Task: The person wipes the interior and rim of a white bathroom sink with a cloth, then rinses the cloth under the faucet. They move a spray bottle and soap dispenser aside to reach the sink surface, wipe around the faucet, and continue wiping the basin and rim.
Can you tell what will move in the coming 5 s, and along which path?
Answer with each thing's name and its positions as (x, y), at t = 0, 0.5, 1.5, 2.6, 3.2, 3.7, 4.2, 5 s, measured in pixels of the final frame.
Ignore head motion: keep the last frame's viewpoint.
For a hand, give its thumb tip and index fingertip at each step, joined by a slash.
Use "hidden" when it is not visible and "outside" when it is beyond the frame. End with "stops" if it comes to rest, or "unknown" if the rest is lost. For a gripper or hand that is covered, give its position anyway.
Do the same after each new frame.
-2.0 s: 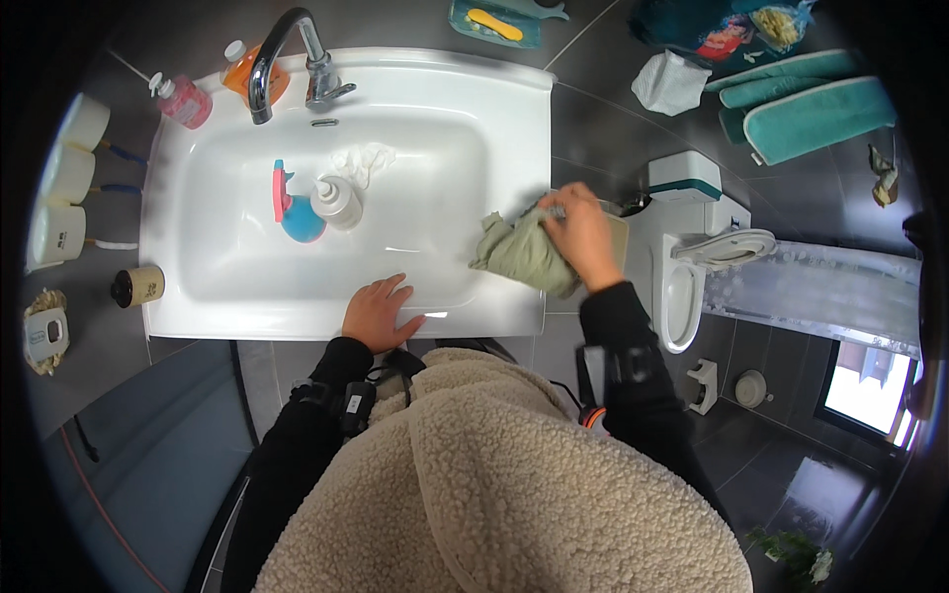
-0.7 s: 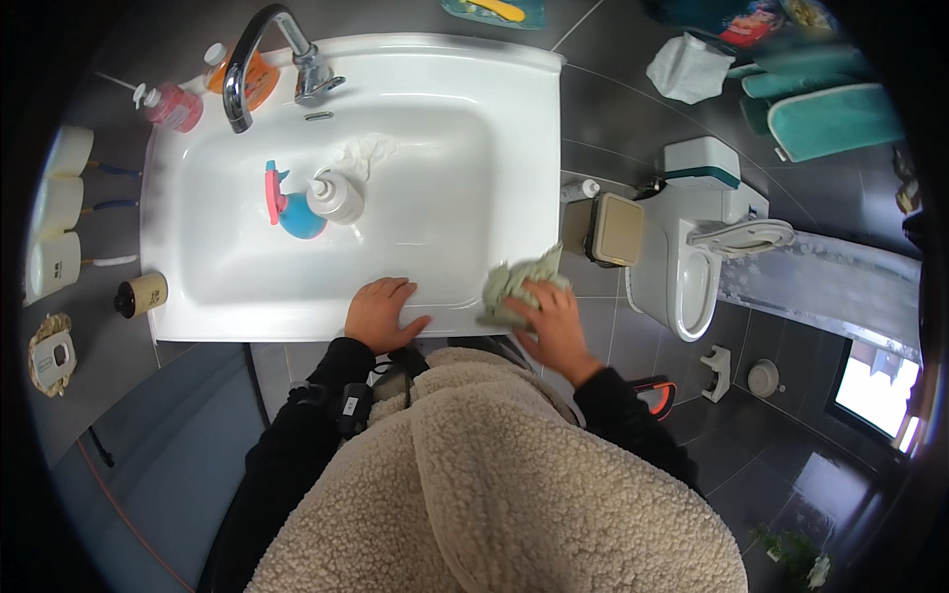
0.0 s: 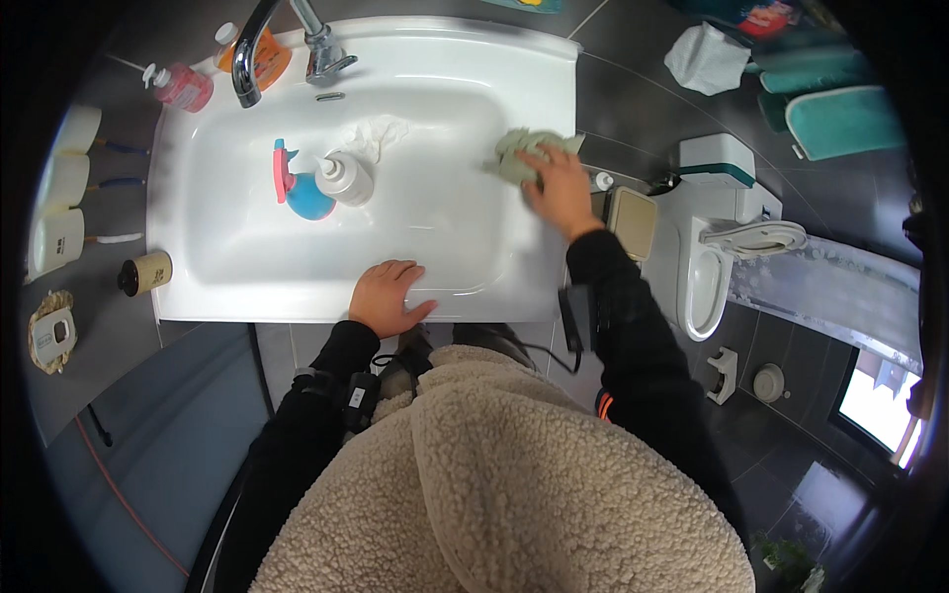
green cleaning cloth: (528, 154) (544, 255) (530, 184) (488, 213) (532, 206) (544, 248) (489, 251) (490, 241)
right hand: (527, 184)/(517, 151) (559, 286)/(545, 255) (531, 204)/(524, 173) (492, 240)/(480, 212) (541, 224)/(535, 198) (559, 271)/(547, 248) (501, 279)/(483, 254) (499, 268)/(482, 244)

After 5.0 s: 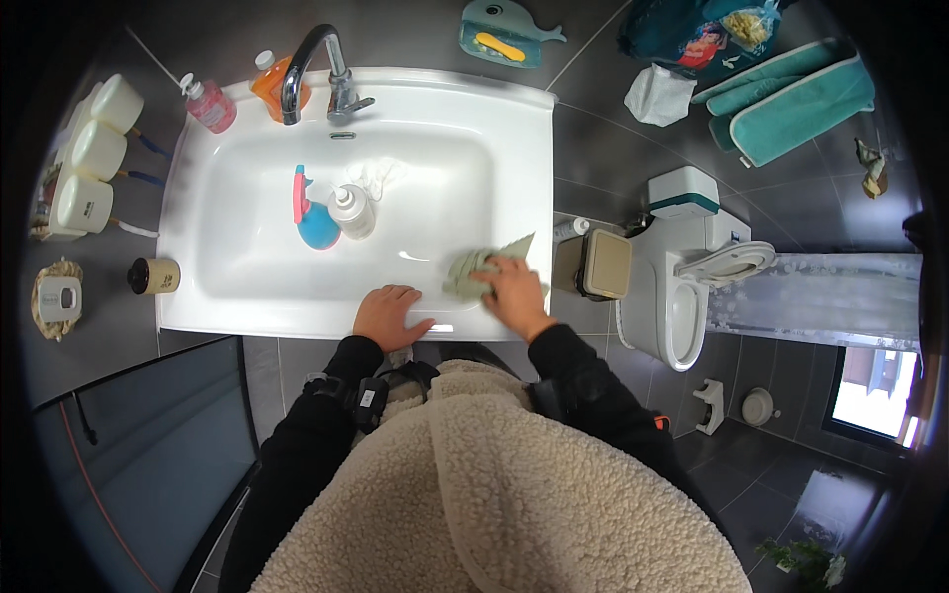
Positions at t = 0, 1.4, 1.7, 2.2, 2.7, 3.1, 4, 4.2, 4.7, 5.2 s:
green cleaning cloth: (480, 271) (510, 240) (493, 302) (519, 245) (525, 302) (481, 294) (472, 300) (493, 301) (502, 265) (505, 277)
right hand: (489, 296)/(473, 275) (519, 260)/(513, 238) (510, 330)/(492, 312) (523, 269)/(523, 246) (536, 323)/(530, 299) (493, 319)/(481, 300) (485, 324)/(466, 311) (513, 325)/(495, 305) (515, 290)/(497, 272) (522, 300)/(502, 284)

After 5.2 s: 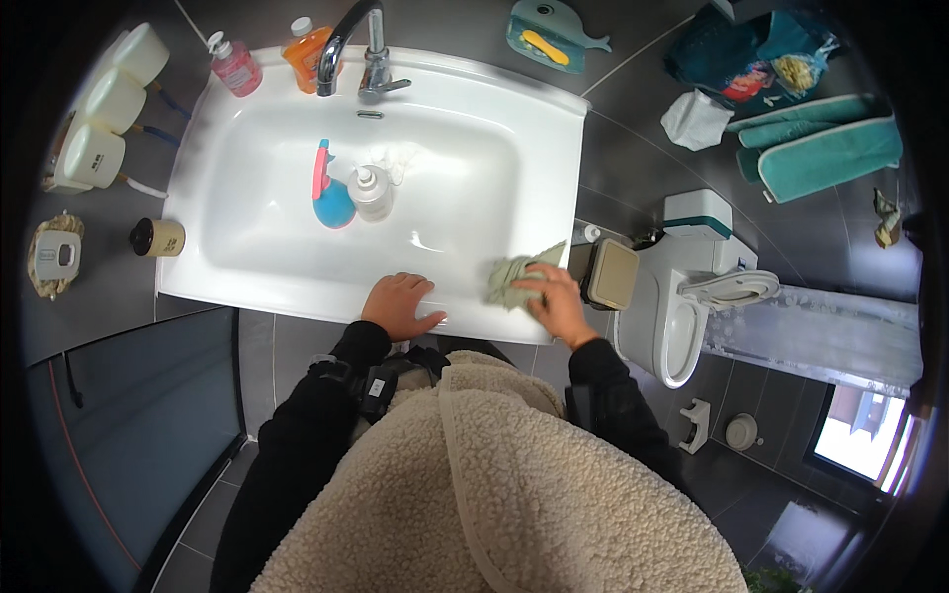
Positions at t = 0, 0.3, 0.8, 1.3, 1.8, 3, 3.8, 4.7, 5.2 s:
green cleaning cloth: (517, 277) (527, 227) (503, 325) (520, 240) (498, 307) (504, 262) (513, 259) (518, 177) (513, 237)
left hand: (438, 314)/(428, 287) (437, 313)/(427, 286) (438, 314)/(428, 285) (439, 315)/(429, 289) (437, 315)/(428, 286) (433, 313)/(422, 287) (431, 317)/(421, 289) (422, 329)/(415, 295) (428, 320)/(424, 289)
right hand: (532, 303)/(514, 284) (530, 243)/(523, 221) (516, 352)/(501, 332) (518, 242)/(514, 221) (505, 325)/(497, 303) (498, 287)/(500, 248) (505, 277)/(536, 227) (507, 184)/(535, 155) (504, 246)/(533, 214)

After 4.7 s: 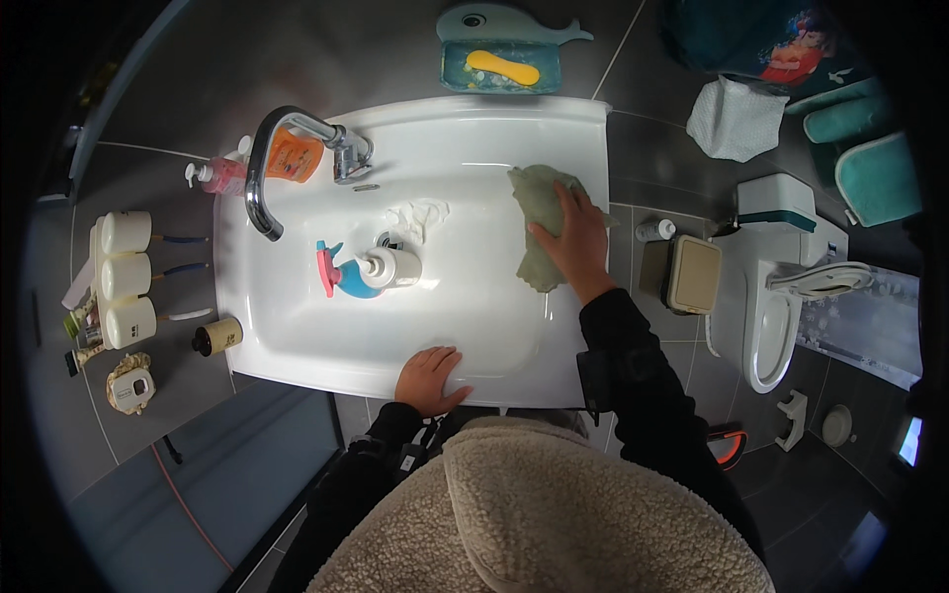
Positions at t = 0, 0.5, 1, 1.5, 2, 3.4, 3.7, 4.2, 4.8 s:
green cleaning cloth: (543, 215) (547, 286) (557, 364) (582, 222) (511, 195) (254, 112) (257, 194) (290, 107) (362, 115)
left hand: (466, 388)/(457, 355) (470, 380)/(464, 349) (376, 347)/(367, 327) (351, 345)/(342, 333) (357, 345)/(351, 330) (288, 225)/(265, 190) (298, 223)/(293, 195) (313, 218)/(306, 202) (271, 215)/(257, 182)
right hand: (532, 226)/(558, 183) (538, 298)/(567, 256) (549, 371)/(584, 341) (575, 223)/(601, 191) (515, 224)/(507, 182) (288, 124)/(259, 107) (286, 237)/(249, 217) (317, 122)/(294, 98) (364, 113)/(376, 78)

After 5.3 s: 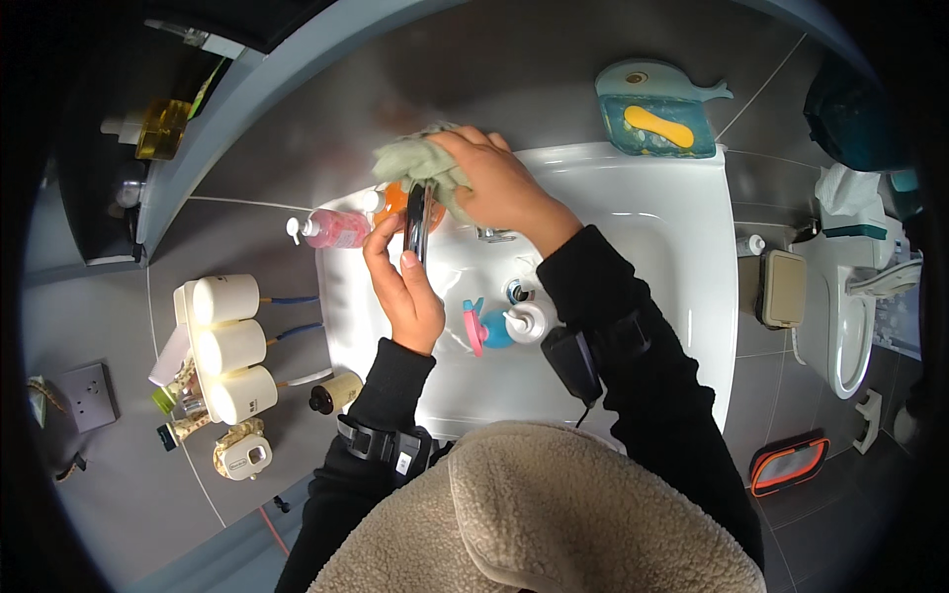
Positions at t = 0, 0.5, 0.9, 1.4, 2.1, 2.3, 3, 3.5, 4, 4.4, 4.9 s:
green cleaning cloth: (420, 163) (488, 171) (448, 179) (541, 147) (524, 218) (602, 234) (506, 246) (509, 215) (495, 266) (436, 346) (422, 352)
white pump soap dispenser: (526, 320) (526, 320) (526, 320) (526, 320) (526, 320) (526, 320) (526, 320) (526, 320) (526, 320) (524, 315) (606, 273)
right hand: (462, 189)/(427, 139) (491, 202)/(500, 125) (467, 196)/(450, 145) (558, 179)/(551, 137) (535, 243)/(536, 211) (581, 260)/(598, 224) (478, 278)/(480, 265) (478, 230)/(483, 207) (510, 294)/(513, 238) (509, 323)/(512, 283) (630, 267)/(642, 239)

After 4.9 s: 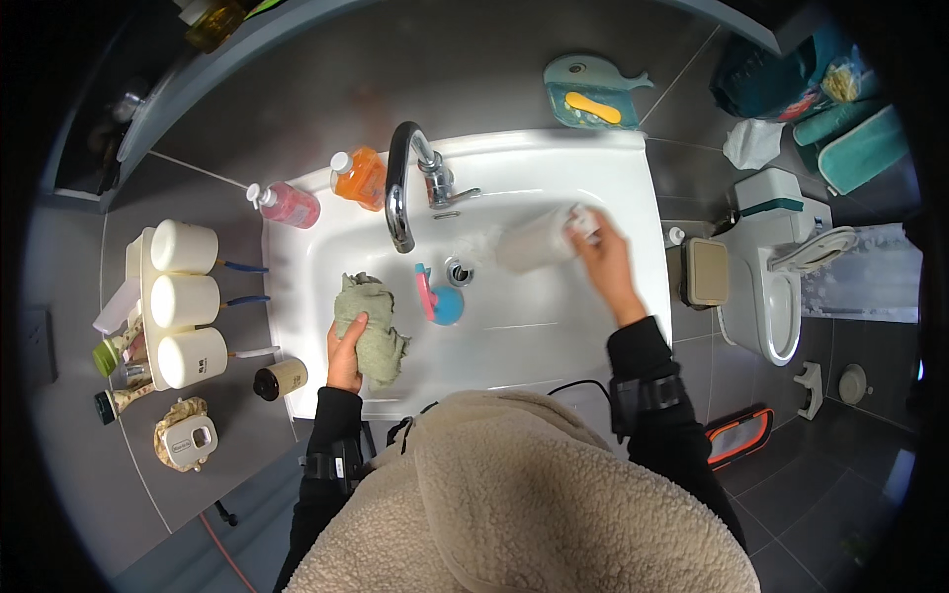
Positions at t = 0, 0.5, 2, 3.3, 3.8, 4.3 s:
green cleaning cloth: (371, 326) (374, 323) (385, 315) (410, 332) (442, 315) (370, 168)
blue spray bottle with pink trigger: (440, 301) (440, 301) (657, 228) stops
white pump soap dispenser: (546, 239) (623, 153) stops
left hand: (362, 315)/(365, 303) (365, 309)/(368, 297) (379, 298)/(383, 287) (410, 315)/(410, 309) (414, 294)/(438, 292) (299, 214)/(318, 185)
right hand: (568, 229)/(577, 208) (625, 146)/(648, 125) (678, 212)/(683, 209) (555, 170)/(567, 147) (440, 330)/(438, 286) (385, 215)/(368, 163)

